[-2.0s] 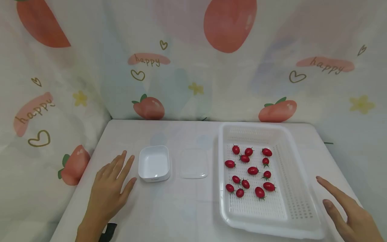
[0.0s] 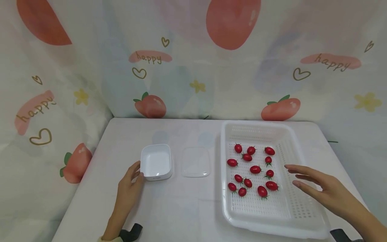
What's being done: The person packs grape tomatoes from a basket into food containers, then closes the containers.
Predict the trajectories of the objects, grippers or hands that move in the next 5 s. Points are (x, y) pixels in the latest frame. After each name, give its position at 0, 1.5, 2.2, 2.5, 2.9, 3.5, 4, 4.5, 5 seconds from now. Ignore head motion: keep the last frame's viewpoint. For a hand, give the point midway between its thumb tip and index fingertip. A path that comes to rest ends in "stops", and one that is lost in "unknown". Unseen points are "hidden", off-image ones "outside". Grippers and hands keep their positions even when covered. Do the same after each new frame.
red grape tomato: (238, 149) (238, 149) (238, 149) (238, 149) (238, 149) (238, 149) (238, 148) (241, 144) (239, 140)
right hand: (295, 176) (260, 154) (249, 147) (247, 147) (246, 148) (242, 149) (243, 148) (246, 145) (244, 141)

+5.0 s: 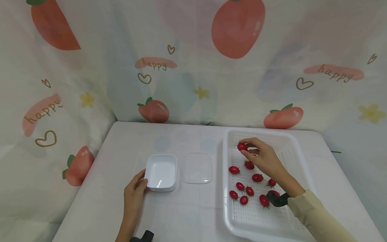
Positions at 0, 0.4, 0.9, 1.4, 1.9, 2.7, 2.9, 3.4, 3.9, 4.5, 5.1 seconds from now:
red grape tomato: (242, 147) (238, 145) (230, 144) (219, 143) (203, 143) (178, 153) (173, 156) (166, 165) (159, 173) (155, 181) (155, 182)
right hand: (247, 148) (242, 146) (236, 145) (225, 145) (209, 144) (184, 154) (180, 157) (172, 166) (166, 174) (162, 182) (162, 182)

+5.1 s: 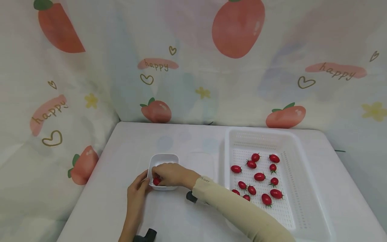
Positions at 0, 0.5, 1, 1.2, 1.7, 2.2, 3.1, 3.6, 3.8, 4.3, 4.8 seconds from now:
right hand: (164, 181) (164, 180) (167, 175) (168, 172) (184, 161) (215, 148) (244, 156) (243, 162) (242, 164) (240, 167) (240, 168)

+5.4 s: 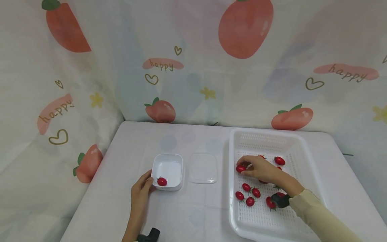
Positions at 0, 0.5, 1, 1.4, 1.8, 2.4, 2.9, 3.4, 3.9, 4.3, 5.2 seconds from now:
red grape tomato: (241, 169) (244, 161) (245, 154) (239, 153) (229, 151) (209, 154) (189, 160) (174, 167) (164, 170) (161, 170) (158, 175)
right hand: (245, 170) (249, 163) (251, 155) (246, 153) (236, 151) (215, 154) (196, 159) (180, 165) (170, 169) (168, 169) (166, 174)

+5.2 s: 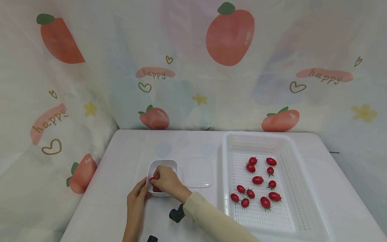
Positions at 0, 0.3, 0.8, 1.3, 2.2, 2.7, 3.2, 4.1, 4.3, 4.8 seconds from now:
right hand: (161, 179) (162, 180) (164, 178) (167, 174) (189, 172) (214, 171) (232, 172) (243, 184) (242, 186) (242, 190)

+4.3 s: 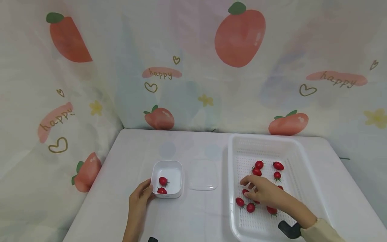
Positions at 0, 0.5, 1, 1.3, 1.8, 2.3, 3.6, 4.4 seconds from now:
red grape tomato: (246, 192) (246, 192) (246, 194) (248, 195) (248, 193) (251, 189) (225, 184) (199, 182)
right hand: (248, 191) (248, 195) (248, 198) (250, 200) (251, 196) (253, 192) (228, 182) (203, 181)

